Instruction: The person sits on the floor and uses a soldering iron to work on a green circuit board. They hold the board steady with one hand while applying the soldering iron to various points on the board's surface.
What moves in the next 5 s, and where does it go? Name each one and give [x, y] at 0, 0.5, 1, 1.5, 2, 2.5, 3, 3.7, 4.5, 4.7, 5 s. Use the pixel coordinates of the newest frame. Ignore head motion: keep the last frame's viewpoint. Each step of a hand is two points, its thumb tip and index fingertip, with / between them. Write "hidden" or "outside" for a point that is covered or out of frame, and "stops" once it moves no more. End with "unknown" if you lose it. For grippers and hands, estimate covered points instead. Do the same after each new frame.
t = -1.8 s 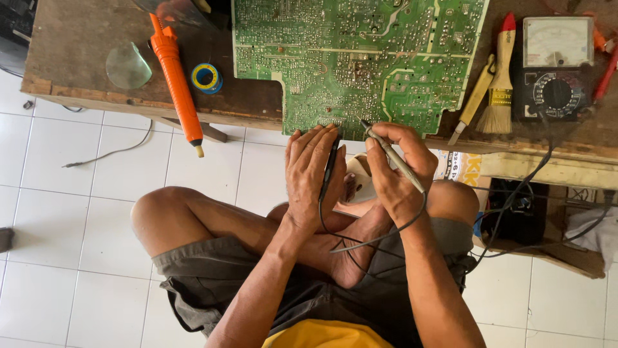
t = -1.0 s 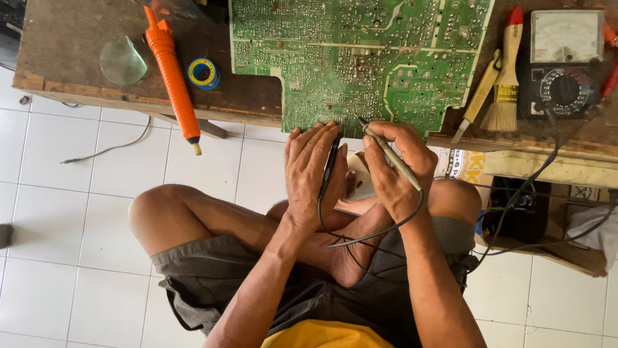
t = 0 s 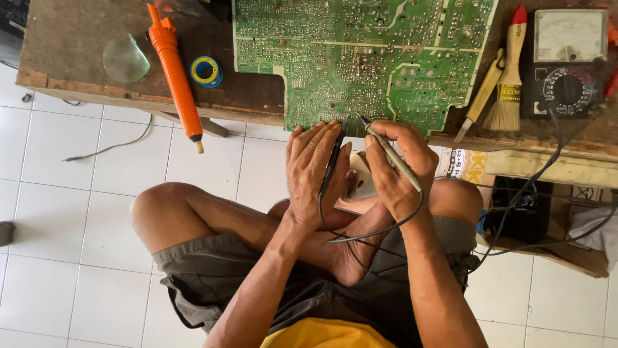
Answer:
gray test probe: [392, 154] [393, 154] [393, 155] [389, 146] [389, 145] [390, 146] [387, 146] [403, 160] [394, 163] [404, 164] [403, 168]
right hand: [374, 136]/[376, 128] [373, 136]/[376, 127] [372, 136]/[376, 126] [368, 129]/[370, 121] [369, 129]/[371, 120] [371, 129]/[371, 120] [370, 129]/[370, 120] [384, 143]/[389, 128] [378, 145]/[382, 133] [389, 145]/[394, 135] [386, 146]/[388, 137]

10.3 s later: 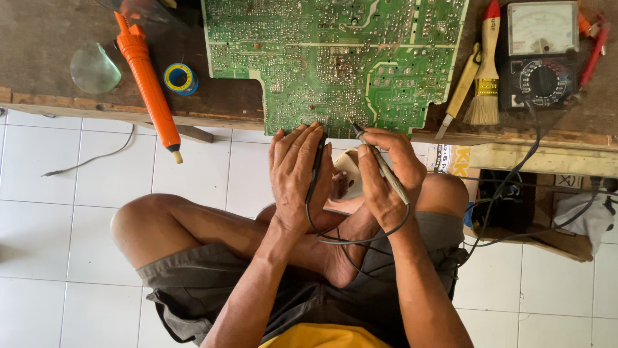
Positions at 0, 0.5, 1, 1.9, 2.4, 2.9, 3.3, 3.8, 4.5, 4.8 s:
gray test probe: [381, 164] [381, 164] [381, 164] [384, 166] [436, 239] [435, 237] [437, 238] [437, 235] [435, 236] [417, 234]
black test probe: [317, 167] [327, 169] [328, 167] [333, 169] [302, 220] hidden hidden hidden hidden hidden
left hand: [331, 145]/[323, 129] [347, 149]/[338, 132] [347, 147]/[339, 130] [352, 151]/[346, 132] [309, 218]/[321, 197] [309, 212]/[313, 207] stops
right hand: [366, 146]/[367, 137] [365, 146]/[367, 136] [365, 147]/[367, 137] [370, 149]/[370, 139] [422, 221]/[422, 209] [424, 222]/[432, 206] [425, 224]/[433, 209] [423, 224]/[432, 210] [421, 222]/[428, 208] [402, 222]/[408, 208]

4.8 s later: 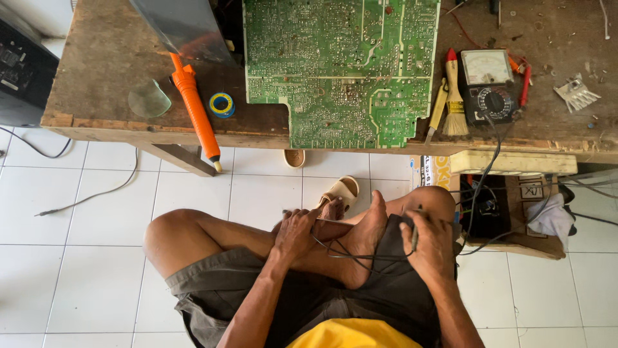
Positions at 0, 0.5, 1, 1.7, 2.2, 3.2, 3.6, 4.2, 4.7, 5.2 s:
gray test probe: [415, 233] [380, 212] [373, 200] [391, 201] [387, 148] [381, 147] [389, 147] stops
left hand: [319, 223]/[321, 217] [319, 232]/[319, 220] [314, 211]/[316, 204] [314, 212]/[313, 209] stops
right hand: [401, 224]/[405, 211] [363, 214]/[371, 192] [360, 196]/[365, 188] [383, 190]/[383, 177] [369, 133]/[373, 120] [367, 128]/[369, 124] [370, 130]/[372, 125] stops

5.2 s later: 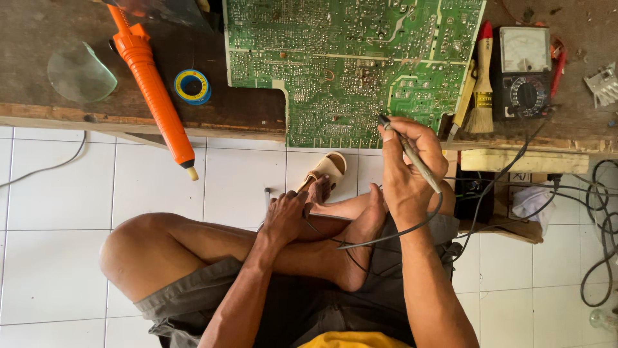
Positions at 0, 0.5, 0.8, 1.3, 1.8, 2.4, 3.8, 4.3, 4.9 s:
gray test probe: [410, 154] [409, 154] [410, 153] [412, 153] [417, 150] [422, 147] [421, 147] stops

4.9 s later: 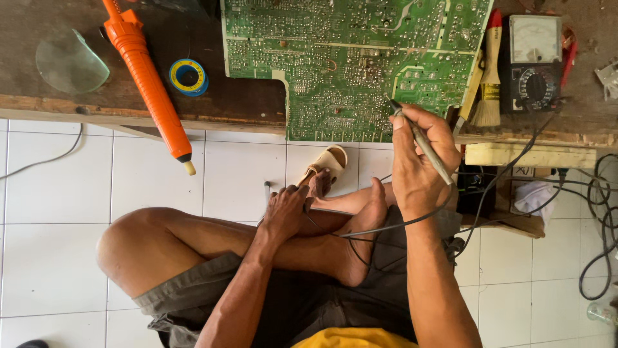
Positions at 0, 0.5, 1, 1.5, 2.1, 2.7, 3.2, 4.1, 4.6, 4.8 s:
right hand: [402, 121]/[406, 114] [404, 121]/[404, 115] [403, 119]/[405, 113] [402, 122]/[403, 116] [404, 123]/[404, 118] [400, 124]/[400, 121] stops

